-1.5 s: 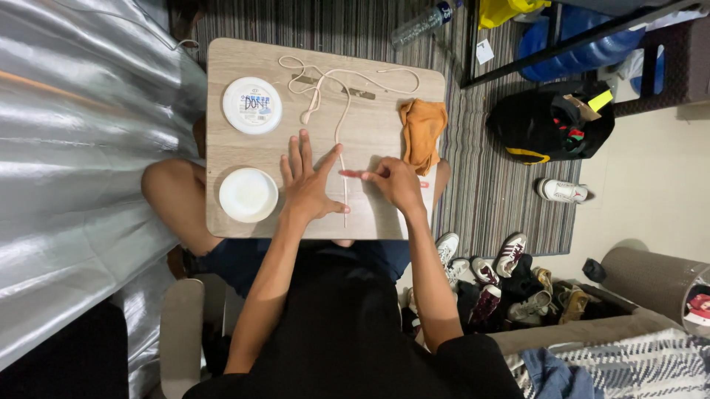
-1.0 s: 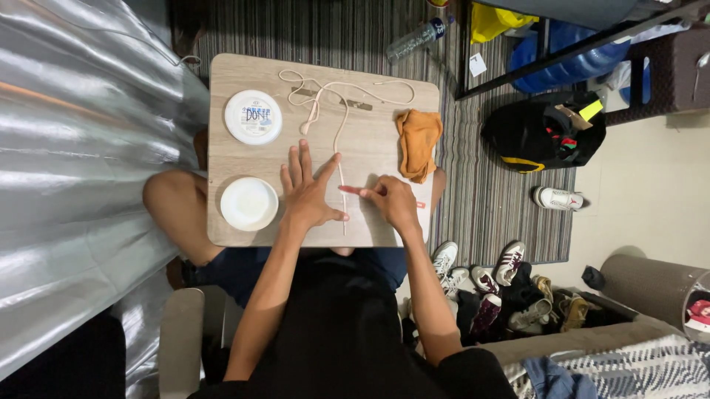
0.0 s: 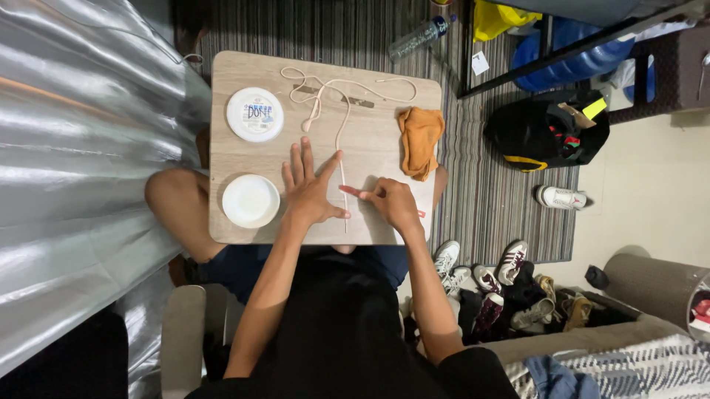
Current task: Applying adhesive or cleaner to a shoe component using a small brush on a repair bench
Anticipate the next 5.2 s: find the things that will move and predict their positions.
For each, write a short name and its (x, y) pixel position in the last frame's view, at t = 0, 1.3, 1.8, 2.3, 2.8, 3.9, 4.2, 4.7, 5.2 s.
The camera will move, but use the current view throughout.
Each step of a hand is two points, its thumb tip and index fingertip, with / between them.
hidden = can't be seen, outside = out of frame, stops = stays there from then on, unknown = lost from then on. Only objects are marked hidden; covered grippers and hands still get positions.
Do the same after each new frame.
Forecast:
red toothbrush: (382, 201) (378, 193) (377, 195) (377, 201) (378, 204) (370, 203) (371, 204) (372, 198) (363, 208)
right hand: (363, 197)/(376, 199) (359, 188)/(373, 191) (357, 192)/(370, 195) (358, 197)/(372, 199) (358, 200)/(373, 203) (355, 192)/(369, 201) (362, 200)/(371, 199) (368, 201)/(371, 183) (363, 217)/(360, 198)

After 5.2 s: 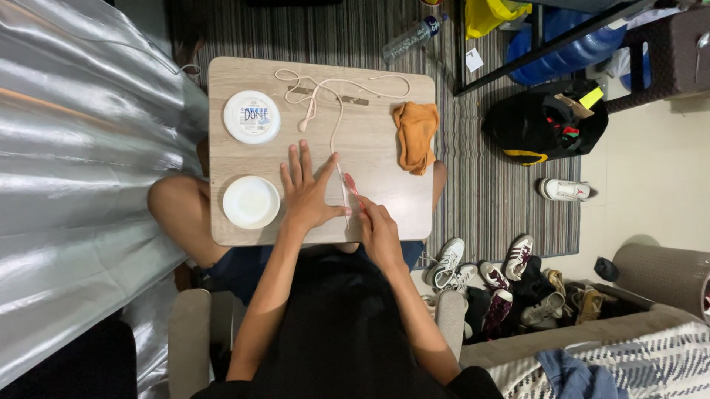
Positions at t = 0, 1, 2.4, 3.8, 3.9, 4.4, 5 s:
red toothbrush: (362, 206) (357, 211) (352, 206) (349, 195) stops
right hand: (362, 214)/(358, 196) (358, 217)/(352, 205) (356, 210)/(348, 206) (350, 198)/(346, 194) stops

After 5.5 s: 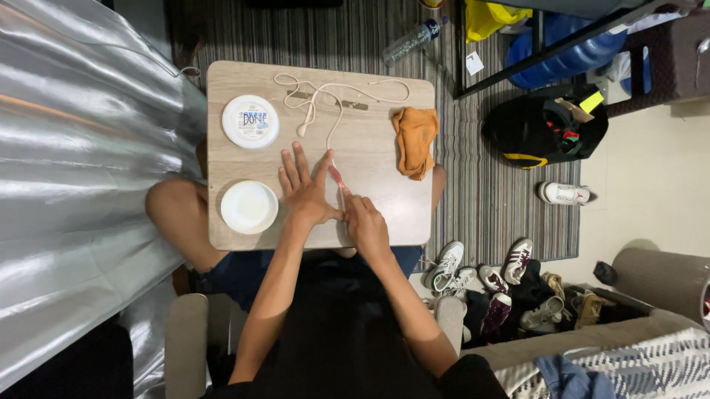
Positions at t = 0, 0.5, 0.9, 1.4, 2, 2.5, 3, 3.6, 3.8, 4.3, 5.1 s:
red toothbrush: (348, 201) (350, 203) (354, 213) (355, 214) (356, 213) (354, 212) (354, 208) (357, 220) (356, 215) (359, 225) (350, 206)
right hand: (351, 204)/(346, 202) (350, 206)/(345, 203) (356, 218)/(349, 214) (357, 218)/(351, 215) (359, 217)/(352, 215) (358, 217)/(351, 212) (358, 214)/(352, 206) (358, 225)/(352, 219) (357, 221)/(351, 214) (358, 230)/(356, 222) (353, 214)/(345, 199)

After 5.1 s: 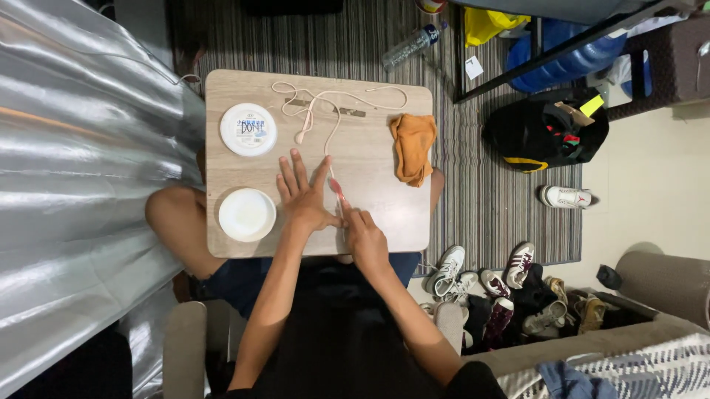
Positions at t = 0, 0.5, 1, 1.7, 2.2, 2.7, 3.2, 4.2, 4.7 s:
red toothbrush: (348, 213) (347, 210) (345, 205) (351, 217) (350, 215) (350, 218) (352, 224) (355, 233) (360, 234)
right hand: (351, 221)/(343, 206) (350, 220)/(343, 206) (349, 217)/(341, 201) (352, 226)/(346, 217) (352, 226)/(348, 219) (354, 228)/(348, 214) (357, 234)/(350, 221) (358, 245)/(353, 233) (361, 245)/(354, 235)

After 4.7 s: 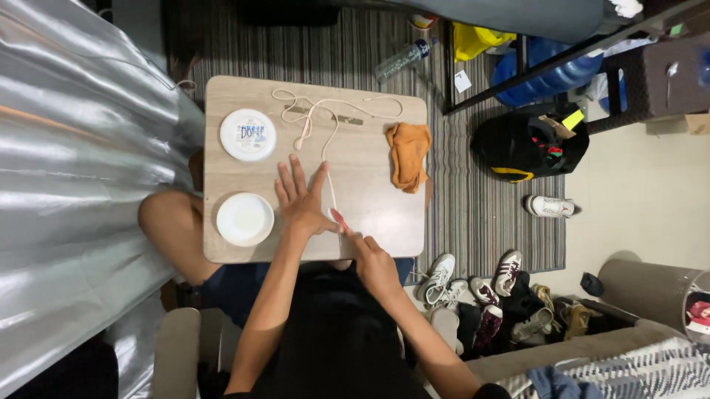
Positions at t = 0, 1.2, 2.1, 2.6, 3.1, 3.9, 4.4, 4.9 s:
red toothbrush: (356, 238) (367, 192) (368, 190) (366, 190) (365, 194) (366, 194) (368, 198) (364, 201)
right hand: (357, 249)/(351, 240) (369, 197)/(362, 198) (364, 195)/(357, 192) (363, 194)/(355, 193) (365, 198)/(361, 199) (365, 198)/(360, 200) (364, 203)/(361, 205) (363, 205)/(360, 206)

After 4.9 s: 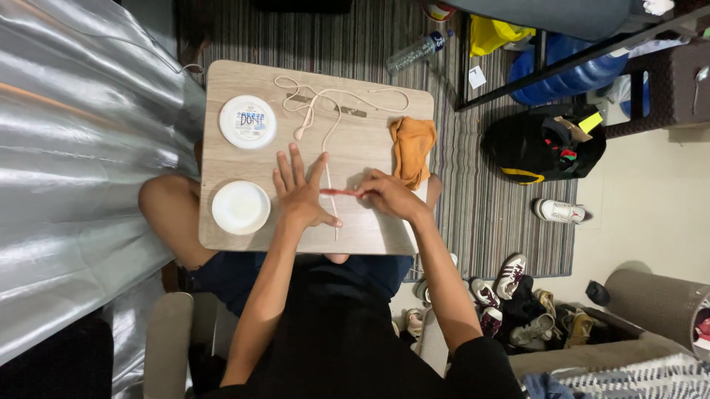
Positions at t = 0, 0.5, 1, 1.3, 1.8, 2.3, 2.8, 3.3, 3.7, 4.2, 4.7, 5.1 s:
red toothbrush: (363, 194) (360, 193) (359, 193) (357, 200) (363, 211) (350, 212) (356, 216) (363, 193) (363, 183) (351, 204) stops
white shoelace: (324, 109) (321, 107) (322, 108) (319, 107) (324, 111) (318, 115) (320, 115) (310, 112) stops
left hand: (340, 229)/(323, 153) (339, 228)/(322, 153) (339, 229)/(322, 154) (339, 228)/(322, 153) (340, 229)/(322, 152) (340, 228)/(322, 152) (346, 221)/(319, 151) (338, 214)/(318, 172) (322, 201)/(328, 180) (403, 257)/(407, 257) (443, 379)/outside (369, 182)/(378, 180)
right hand: (362, 198)/(358, 199) (362, 200)/(358, 200) (360, 200)/(357, 203) (368, 209)/(360, 210) (363, 215)/(359, 218) (359, 211)/(356, 212) (369, 208)/(366, 195) (377, 194)/(377, 180) (382, 193)/(389, 175) (423, 140)/(422, 133) (423, 147)/(431, 132) (411, 159)/(434, 148)

